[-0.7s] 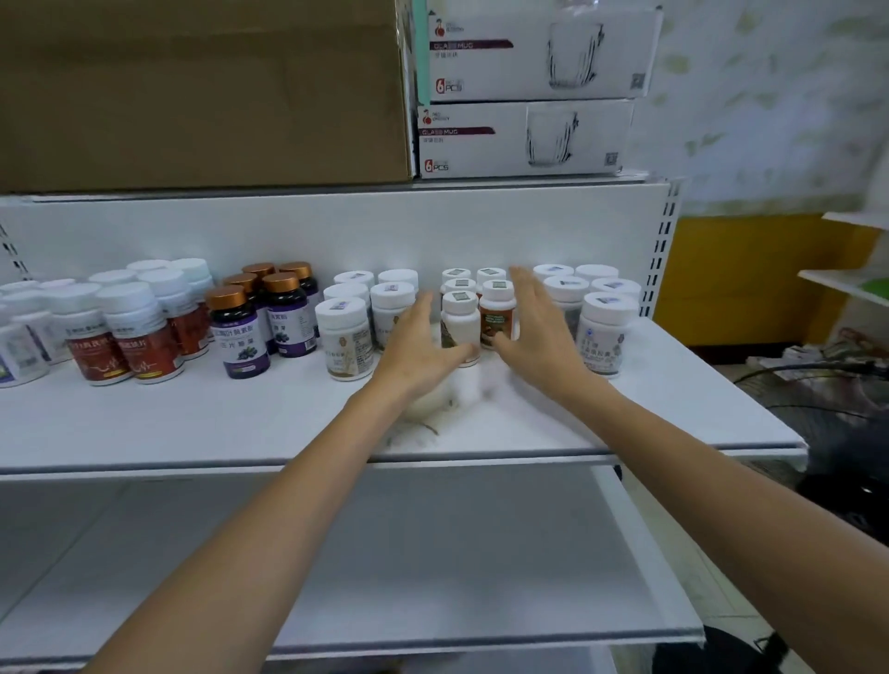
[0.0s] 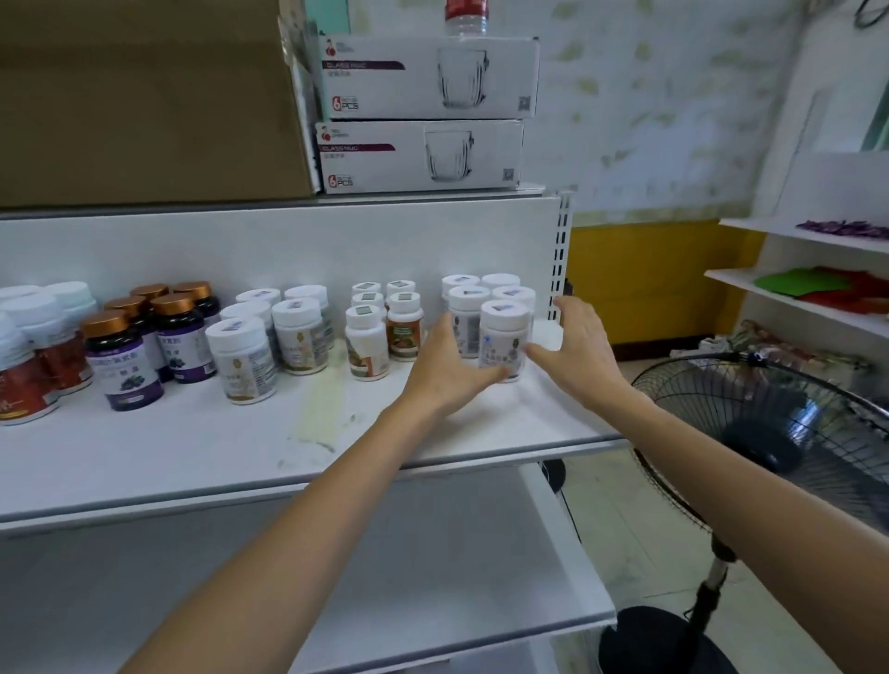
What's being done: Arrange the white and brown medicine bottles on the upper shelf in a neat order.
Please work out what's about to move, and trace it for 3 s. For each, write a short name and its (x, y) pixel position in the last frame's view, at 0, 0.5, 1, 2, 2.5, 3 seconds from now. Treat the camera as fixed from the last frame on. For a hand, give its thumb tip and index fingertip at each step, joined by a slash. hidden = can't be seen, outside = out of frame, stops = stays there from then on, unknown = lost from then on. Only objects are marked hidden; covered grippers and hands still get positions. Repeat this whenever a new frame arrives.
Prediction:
white medicine bottle with pale label: (503, 339) (483, 337) stops
left hand: (510, 368)/(471, 314) (512, 356)/(472, 308) (516, 337)/(473, 292) (518, 337)/(477, 293) (495, 356)/(469, 311) (496, 359)/(460, 321)
right hand: (526, 344)/(553, 299) (497, 338)/(508, 287) (492, 329)/(499, 292) (495, 328)/(506, 289) (507, 337)/(516, 298) (507, 338)/(521, 315)

